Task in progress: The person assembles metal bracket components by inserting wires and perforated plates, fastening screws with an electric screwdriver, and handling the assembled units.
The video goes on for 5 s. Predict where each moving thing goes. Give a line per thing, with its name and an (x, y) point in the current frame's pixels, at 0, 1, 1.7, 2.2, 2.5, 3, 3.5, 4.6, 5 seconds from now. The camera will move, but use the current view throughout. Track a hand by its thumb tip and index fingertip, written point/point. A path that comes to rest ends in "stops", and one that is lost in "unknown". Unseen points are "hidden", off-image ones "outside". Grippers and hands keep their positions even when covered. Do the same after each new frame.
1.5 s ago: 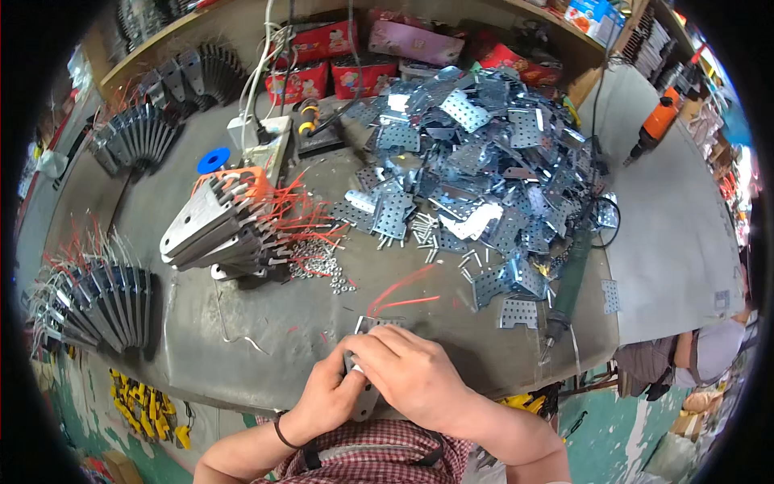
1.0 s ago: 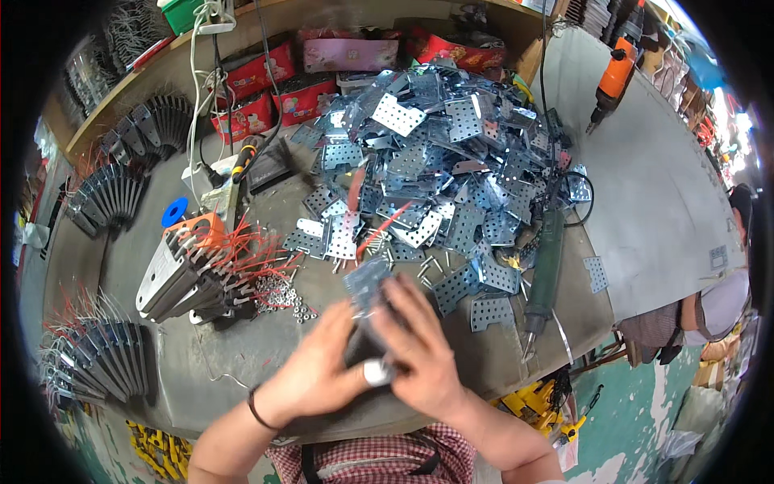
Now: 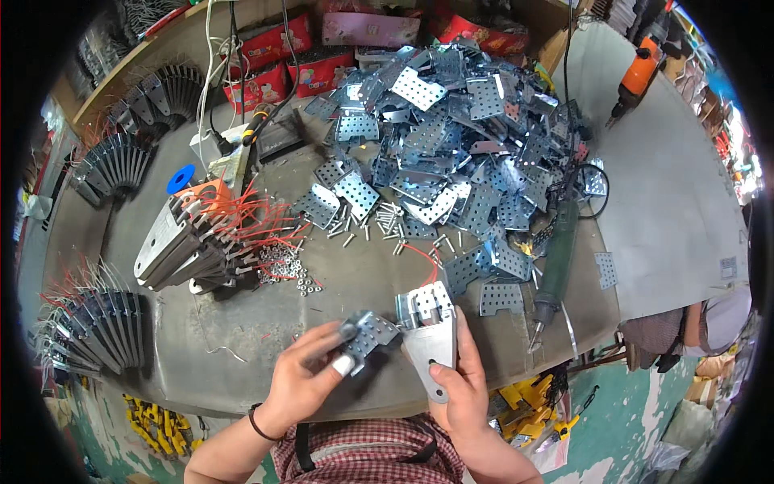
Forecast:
gray tapered metal piece with red wires: (432, 351) (391, 376) (350, 391) hidden hidden hidden (329, 371) hidden hidden
perforated metal plate: (369, 335) (364, 342) (345, 356) (333, 349) (326, 345) (316, 340) (341, 351) (322, 352) (329, 327)
dark green electric screwdriver: (555, 260) (555, 260) (564, 256) (519, 339) (485, 318) stops
white plastic strip: (568, 329) (568, 329) (568, 329) (568, 329) (568, 329) (565, 308) (564, 315) stops
left hand: (344, 361)/(345, 335) (346, 362)/(339, 345) (323, 370)/(331, 366) (302, 355)/(308, 335) (308, 348)/(317, 333) (298, 351)/(305, 333) (320, 357)/(330, 343) (136, 322)/(138, 307) unknown
right hand: (431, 371)/(450, 309) (388, 408)/(397, 345) (554, 264)/(579, 239) (508, 335)/(493, 305) (487, 309)/(490, 317) (574, 347)/(551, 366) (462, 301)/(537, 277) (338, 383)/(342, 340) (329, 369)/(339, 319)

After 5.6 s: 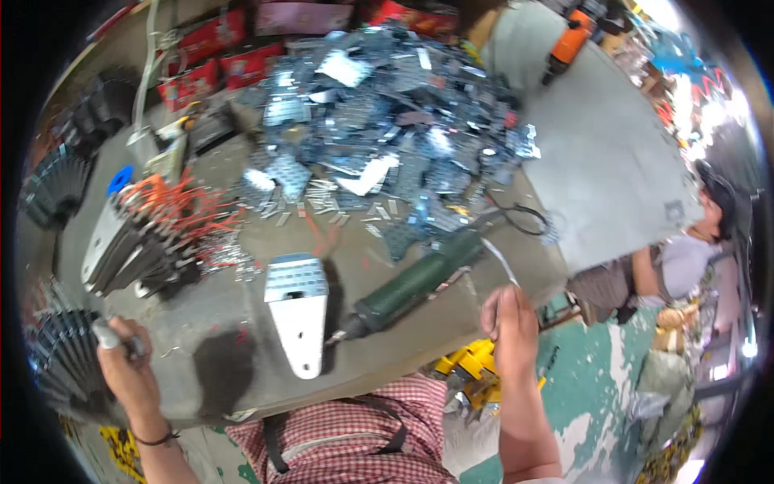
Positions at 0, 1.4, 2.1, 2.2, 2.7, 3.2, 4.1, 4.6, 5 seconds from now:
gray tapered metal piece with red wires: (300, 327) (300, 327) (309, 324) (311, 322) (301, 324) (276, 332) (275, 330) (266, 321) (266, 319)
perforated metal plate: (295, 278) (295, 278) (288, 276) (287, 276) (268, 280) (239, 286) (237, 278) stops
left hand: (107, 325)/(126, 339) (278, 343)/(273, 325) (315, 335)/(292, 302) (314, 335)/(291, 301) (303, 334)/(277, 304) (276, 342)/(250, 313) (275, 344)/(247, 316) (272, 334)/(241, 257) (275, 332)/(247, 262)
right hand: (492, 284)/(485, 295) (443, 345)/(443, 347) (334, 297)/(328, 285) (333, 297)/(327, 281) (332, 313)/(334, 290) (312, 358)/(316, 340) (277, 292)/(274, 281) (273, 285)/(270, 275) (279, 298)/(275, 289)

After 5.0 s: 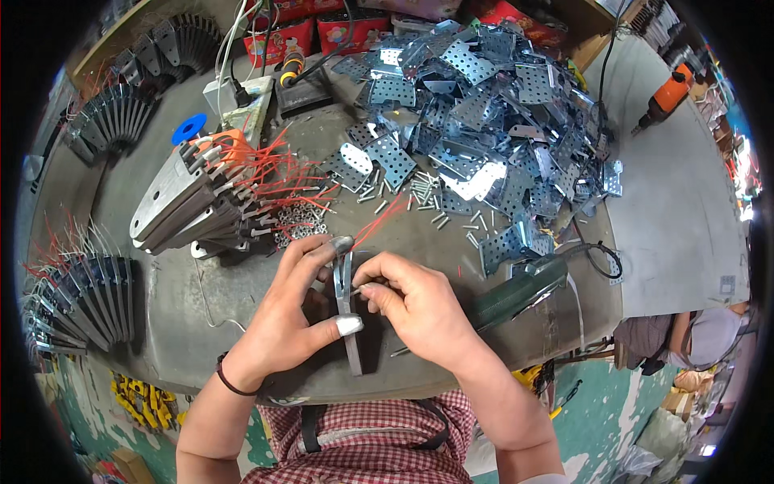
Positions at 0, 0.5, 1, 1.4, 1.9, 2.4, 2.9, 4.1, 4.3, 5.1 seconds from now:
gray tapered metal piece with red wires: (347, 311) (350, 312) (352, 326) (365, 318) (392, 370) (380, 371) (387, 370) (392, 367) (371, 373) (369, 378)
perforated metal plate: (340, 273) (341, 278) (347, 276) (348, 277) (373, 319) (367, 322) (378, 326) (387, 327) (364, 329) (364, 329)
dark green electric screwdriver: (508, 298) (508, 298) (508, 298) (508, 298) (508, 298) (508, 298) (544, 305) (519, 332) (513, 331) (547, 256)
left hand: (355, 327)/(340, 247) (353, 327)/(337, 251) (350, 316)/(342, 250) (353, 310)/(335, 251) (328, 319)/(340, 279) (363, 345)/(356, 346) (372, 353)/(365, 354) (373, 352)/(366, 344) (335, 301)/(326, 293) (346, 367)/(323, 305)
right hand: (369, 292)/(367, 282) (363, 285)/(369, 273) (349, 344)/(367, 290) (365, 336)/(376, 276) (398, 387)/(387, 320) (409, 356)/(418, 326) (531, 323)/(579, 288) (569, 317)/(547, 293) (563, 320)/(543, 292) (540, 271)/(567, 236)

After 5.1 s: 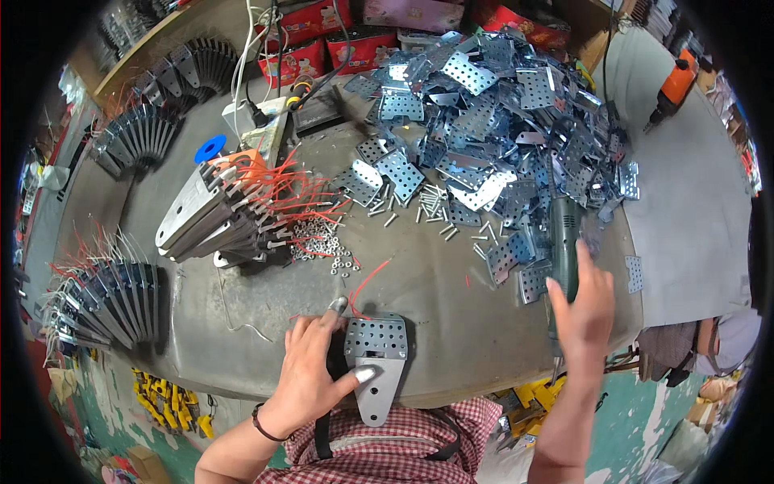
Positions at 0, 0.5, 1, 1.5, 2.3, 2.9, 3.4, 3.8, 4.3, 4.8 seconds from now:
gray tapered metal piece with red wires: (379, 385) (395, 383) (425, 365) (419, 393) (412, 398) (417, 363) (383, 386) (393, 391) (395, 388) (394, 385)
perforated metal plate: (376, 338) (386, 347) (400, 329) (400, 351) (396, 358) (408, 327) (373, 341) (387, 349) (393, 347) (395, 345)
dark green electric screwdriver: (562, 266) (569, 275) (569, 275) (569, 275) (569, 275) (569, 275) (564, 263) (546, 343) (535, 352) (529, 351)
left hand: (358, 374)/(337, 313) (363, 389)/(342, 325) (360, 334)/(346, 308) (370, 346)/(357, 340) (378, 360)/(371, 339) (408, 378)/(395, 360) (368, 364)/(360, 364) (379, 374)/(373, 368) (384, 375)/(376, 367) (323, 288)/(319, 275)
right hand: (556, 282)/(583, 245) (388, 401)/(401, 347) (422, 382)/(438, 329) (420, 391)/(417, 335) (418, 400)/(408, 337) (422, 386)/(437, 329) (554, 303)/(583, 263) (574, 336)/(553, 302) (589, 338)/(569, 315) (580, 338)/(563, 309)

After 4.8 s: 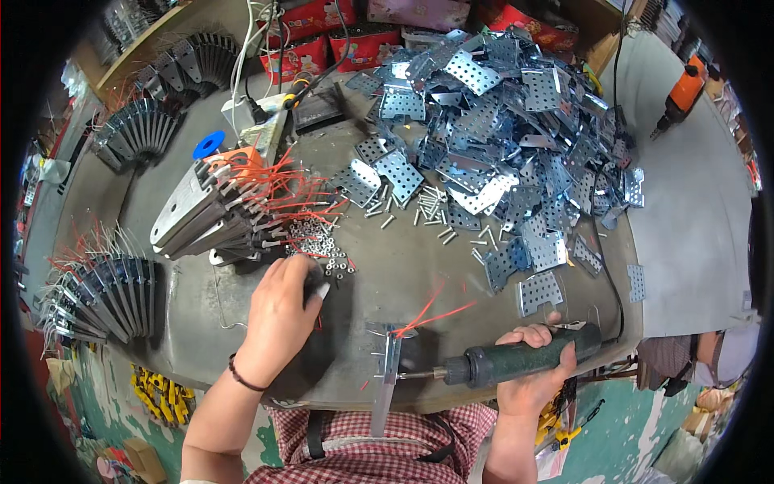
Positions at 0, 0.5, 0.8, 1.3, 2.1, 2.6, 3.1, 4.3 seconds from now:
gray tapered metal piece with red wires: (385, 387) (381, 391) (378, 392) (379, 392) (378, 384) (375, 385) (372, 392) (389, 352)
perforated metal plate: (386, 347) (379, 346) (366, 350) (368, 350) (373, 347) (366, 344) (358, 351) (387, 404)
dark green electric screwdriver: (522, 357) (519, 355) (515, 356) (516, 357) (514, 349) (513, 351) (510, 346) (521, 365)
left hand: (314, 288)/(310, 276) (359, 371)/(339, 356) (355, 378)/(331, 364) (355, 384)/(333, 367) (369, 393)/(366, 365) (364, 398)/(356, 365) (359, 391)/(354, 354) (403, 430)/(386, 377)
right hand: (574, 345)/(559, 315) (572, 343)/(556, 314) (569, 345)/(553, 317) (569, 343)/(554, 317) (568, 338)/(555, 310) (569, 336)/(552, 307) (557, 341)/(542, 305) (575, 351)/(562, 324)

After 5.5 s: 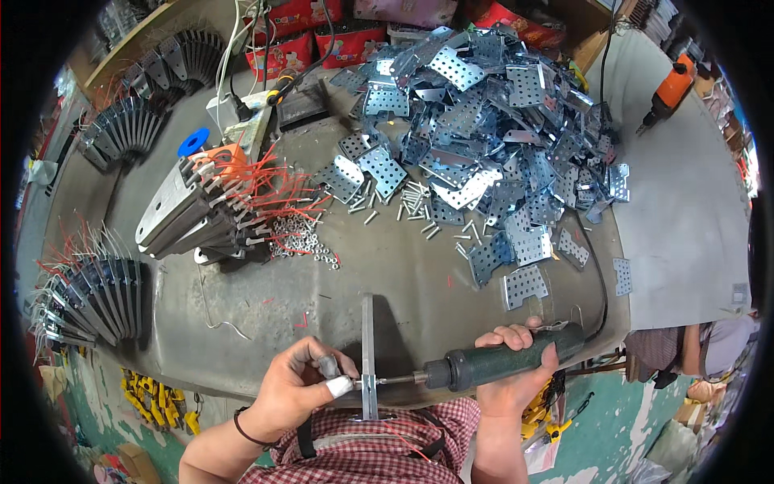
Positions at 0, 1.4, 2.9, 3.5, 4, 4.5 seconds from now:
dark green electric screwdriver: (504, 359) (620, 290) (610, 272) stops
gray tapered metal piece with red wires: hidden hidden (181, 203) (322, 375) (319, 366) (327, 381)
perforated metal plate: hidden hidden (417, 357) (326, 343) (318, 314) (329, 338)
left hand: (346, 385)/(325, 369) (348, 364)/(359, 344) (189, 229)/(173, 180) (316, 351)/(329, 329) (316, 330)/(333, 318) (322, 358)/(341, 339)
right hand: (557, 345)/(542, 320) (628, 264)/(621, 266) (440, 341)/(438, 331) (437, 247)/(434, 241) (362, 328)/(357, 317) (353, 357)/(366, 320)

